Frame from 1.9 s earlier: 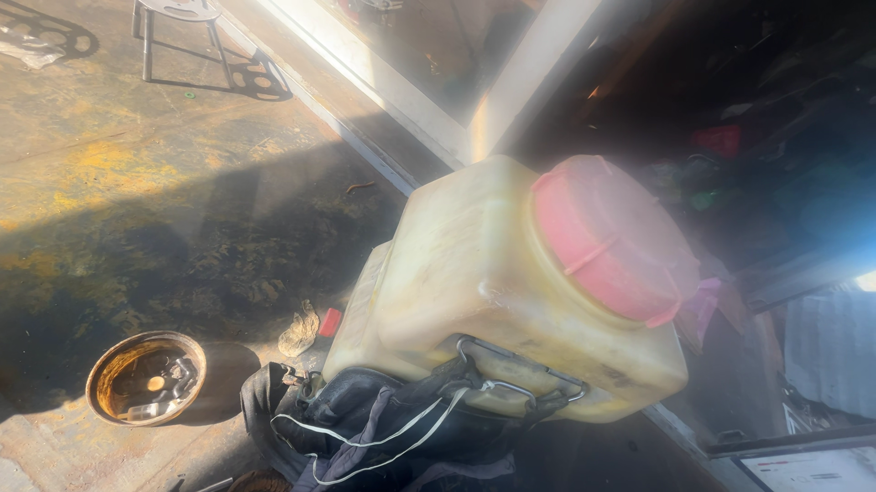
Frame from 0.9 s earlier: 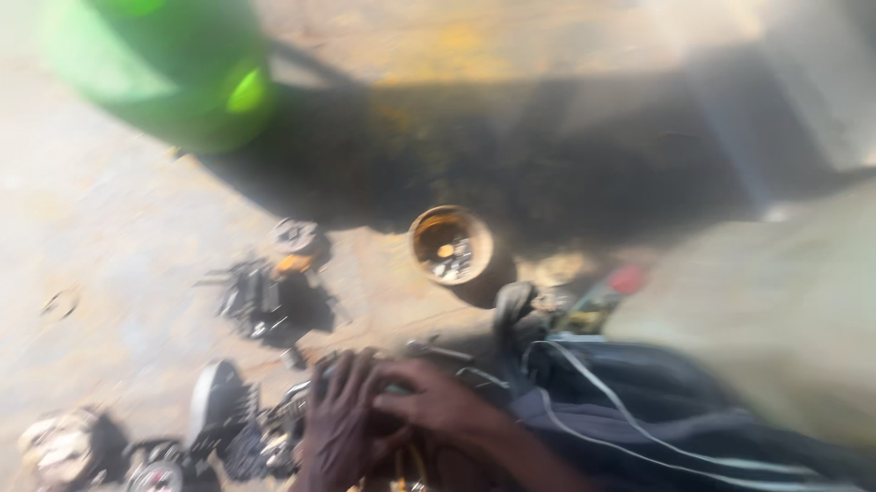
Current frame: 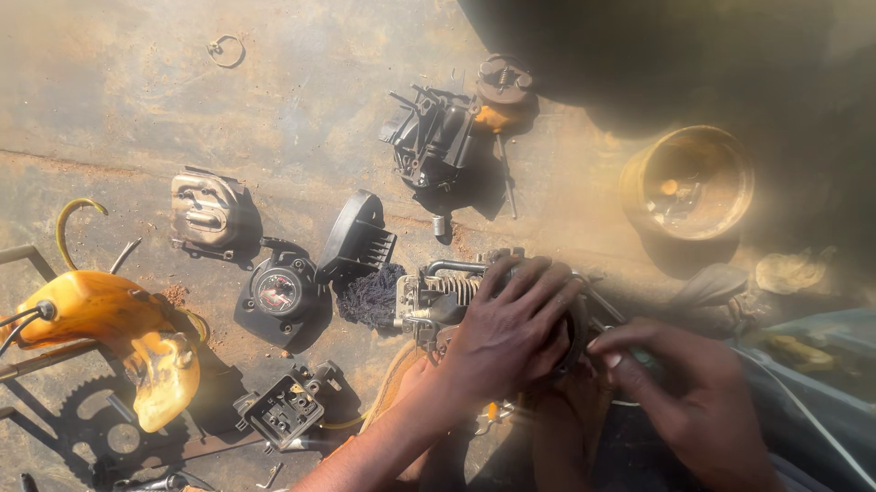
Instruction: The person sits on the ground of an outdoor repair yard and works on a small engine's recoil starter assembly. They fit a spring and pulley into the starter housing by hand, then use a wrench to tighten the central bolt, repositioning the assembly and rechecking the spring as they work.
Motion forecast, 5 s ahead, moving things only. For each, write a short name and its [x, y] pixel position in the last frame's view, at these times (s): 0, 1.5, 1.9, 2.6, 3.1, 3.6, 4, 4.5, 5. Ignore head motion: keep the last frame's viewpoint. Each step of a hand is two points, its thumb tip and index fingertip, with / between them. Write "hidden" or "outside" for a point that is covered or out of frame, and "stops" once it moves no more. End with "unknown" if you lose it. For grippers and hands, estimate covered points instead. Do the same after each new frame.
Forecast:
round clutch assembly with spring: [504, 82] [502, 90] [561, 68] [663, 390] [604, 390] [539, 401] [541, 397] [541, 396] [535, 388]
small finned engine block: [486, 307] [496, 338] [496, 338] [496, 338] [496, 338] [496, 338] [496, 343] [499, 349] [494, 344]
metal ratchet handle: [605, 305] [592, 312] [612, 305] [608, 318] [606, 327] stops
left hand: [563, 331]/[575, 277] [500, 129]/[533, 74] [550, 109]/[585, 74] [627, 426]/[705, 319] [596, 398]/[592, 364] [500, 415]/[500, 370] [484, 430]/[504, 363] [483, 452]/[507, 364] [503, 417]/[512, 358]
right hand: [614, 351]/[606, 334] [609, 350]/[614, 326] [640, 338]/[646, 315] [671, 403]/[662, 352] [621, 430]/[608, 369] [577, 427]/[573, 378] [580, 426]/[581, 373] [582, 425]/[582, 373] [574, 419]/[573, 369]

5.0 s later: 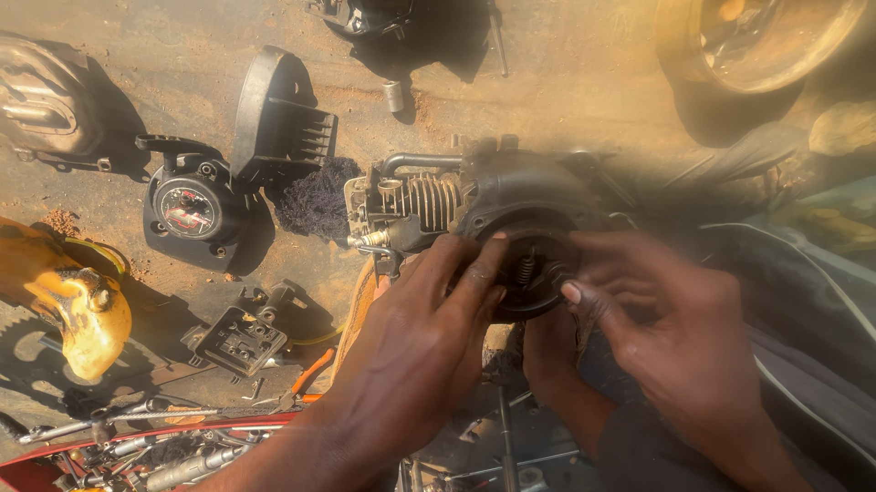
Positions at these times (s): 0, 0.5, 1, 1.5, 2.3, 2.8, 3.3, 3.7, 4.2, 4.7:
round clutch assembly with spring: [528, 271] [524, 268] [519, 264] [523, 261] [508, 263] [512, 262] [507, 256] [509, 258] [505, 256] [500, 256]
small finned engine block: [476, 216] [476, 208] [469, 188] [466, 188] [464, 187] [464, 184] [462, 186] [466, 189] [461, 190] [459, 203]
left hand: [489, 304]/[499, 235] [503, 325]/[506, 227] [487, 313]/[528, 214] [494, 302]/[516, 216] [476, 301]/[514, 218] [485, 296]/[510, 217] [498, 290]/[485, 237] [478, 289]/[504, 253] [493, 286]/[493, 239] [460, 300]/[479, 253]
right hand: [572, 297]/[574, 240] [571, 293]/[572, 240] [567, 291]/[570, 241] [565, 289]/[573, 231] [532, 255]/[537, 215] [561, 254]/[536, 210] [555, 241]/[535, 211] [550, 240]/[535, 210] [542, 238]/[534, 210] [545, 246]/[530, 212]

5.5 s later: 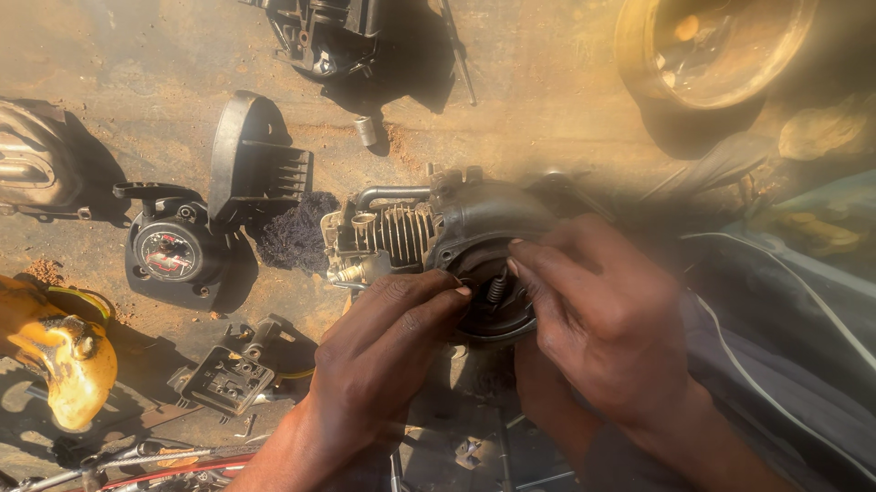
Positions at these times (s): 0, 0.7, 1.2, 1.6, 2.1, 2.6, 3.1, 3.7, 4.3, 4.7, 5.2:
small finned engine block: [449, 241] [451, 237] [446, 235] [444, 236] [444, 232] [444, 230] [442, 230] [438, 229] [430, 217] [401, 216] [404, 198]
left hand: [448, 329]/[455, 289] [471, 331]/[474, 277] [480, 324]/[473, 285] [451, 325]/[487, 289] [492, 328]/[464, 289] [481, 307]/[496, 261] [485, 317]/[461, 273] [476, 313]/[479, 273] [468, 317]/[471, 268] [497, 253]/[488, 221] [467, 237]/[458, 207]
right hand: [522, 276]/[516, 245] [522, 275]/[519, 247] [528, 317]/[532, 274] [533, 280]/[534, 251] [532, 275]/[531, 243] [533, 269]/[529, 236] [531, 270]/[530, 236] [531, 265]/[530, 232] [547, 266]/[544, 233] [514, 223]/[509, 201] unknown

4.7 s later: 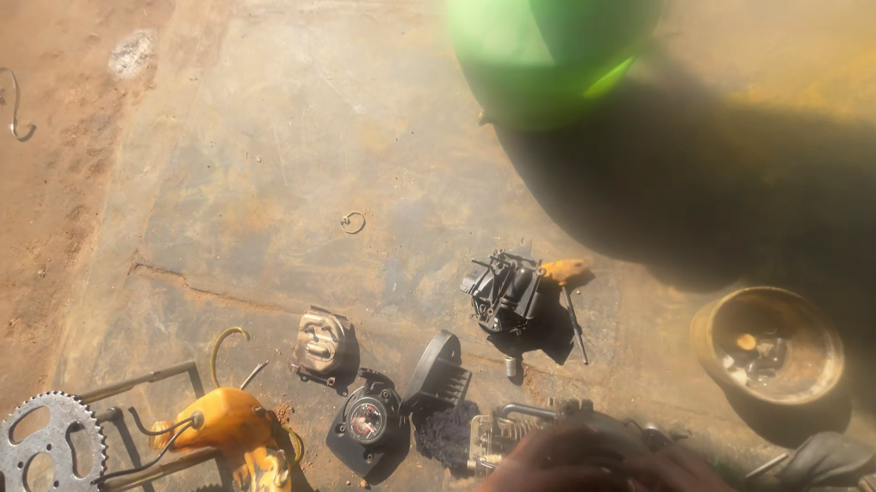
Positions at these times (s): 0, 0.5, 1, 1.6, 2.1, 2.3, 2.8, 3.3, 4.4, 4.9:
small finned engine block: [537, 432] [539, 420] [542, 416] [557, 444] stops
left hand: [607, 481]/[600, 451] [583, 463]/[578, 436] [572, 458]/[569, 433] outside/[604, 481] outside/[605, 475] outside/[605, 466] outside/[610, 461] stops

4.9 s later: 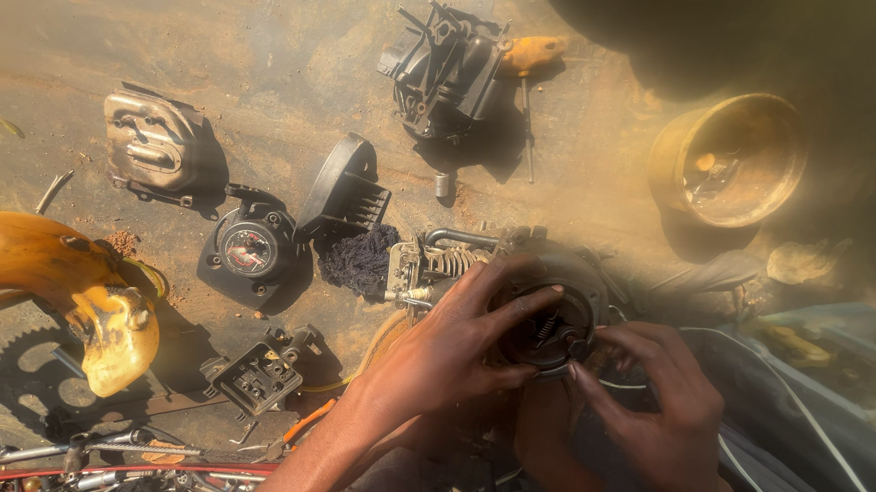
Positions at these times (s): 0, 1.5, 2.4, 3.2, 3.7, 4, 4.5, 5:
left hand: [528, 380]/[560, 290] [528, 377]/[561, 289] [524, 374]/[556, 291] [527, 377]/[561, 291] [534, 344]/[520, 315] [526, 345]/[527, 320] [499, 370]/[537, 319] [534, 346]/[523, 315]
right hand: [578, 367]/[597, 331] [586, 383]/[573, 337] [567, 375]/[568, 327] [564, 347]/[596, 339] [583, 366]/[573, 330] [577, 359]/[584, 342] [558, 332]/[590, 361] [639, 348]/[646, 359]

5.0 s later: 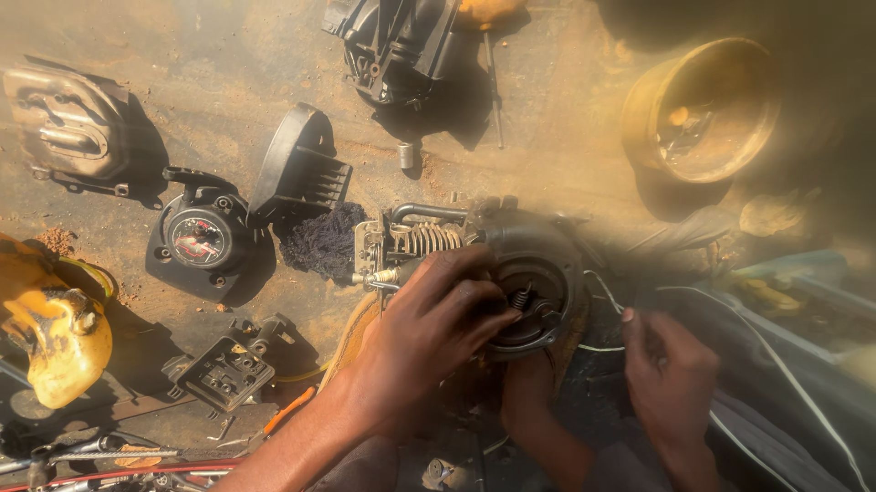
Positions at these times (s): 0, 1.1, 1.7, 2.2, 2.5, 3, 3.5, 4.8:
round clutch assembly with spring: [521, 301] [534, 316] [531, 317] [531, 322] [541, 321] stops
small finned engine block: [474, 247] [488, 269] [482, 266] [480, 270] [491, 273] stops
silver open-ended wrench: hidden hidden hidden [734, 395] [656, 369] [658, 369] [668, 371] [647, 353]
left hand: [512, 316]/[499, 286] [504, 331]/[508, 303] [505, 341]/[507, 311] [511, 343]/[509, 312] [498, 358]/[540, 321] [500, 350]/[532, 323] [510, 344]/[523, 314] [488, 350]/[534, 309]
right hand: [619, 310]/[626, 320] [564, 371]/[561, 347] [545, 378]/[532, 360] [660, 390]/[665, 365] [577, 365]/[569, 330] [572, 366]/[583, 321] [583, 371]/[578, 335] [552, 339]/[586, 330]

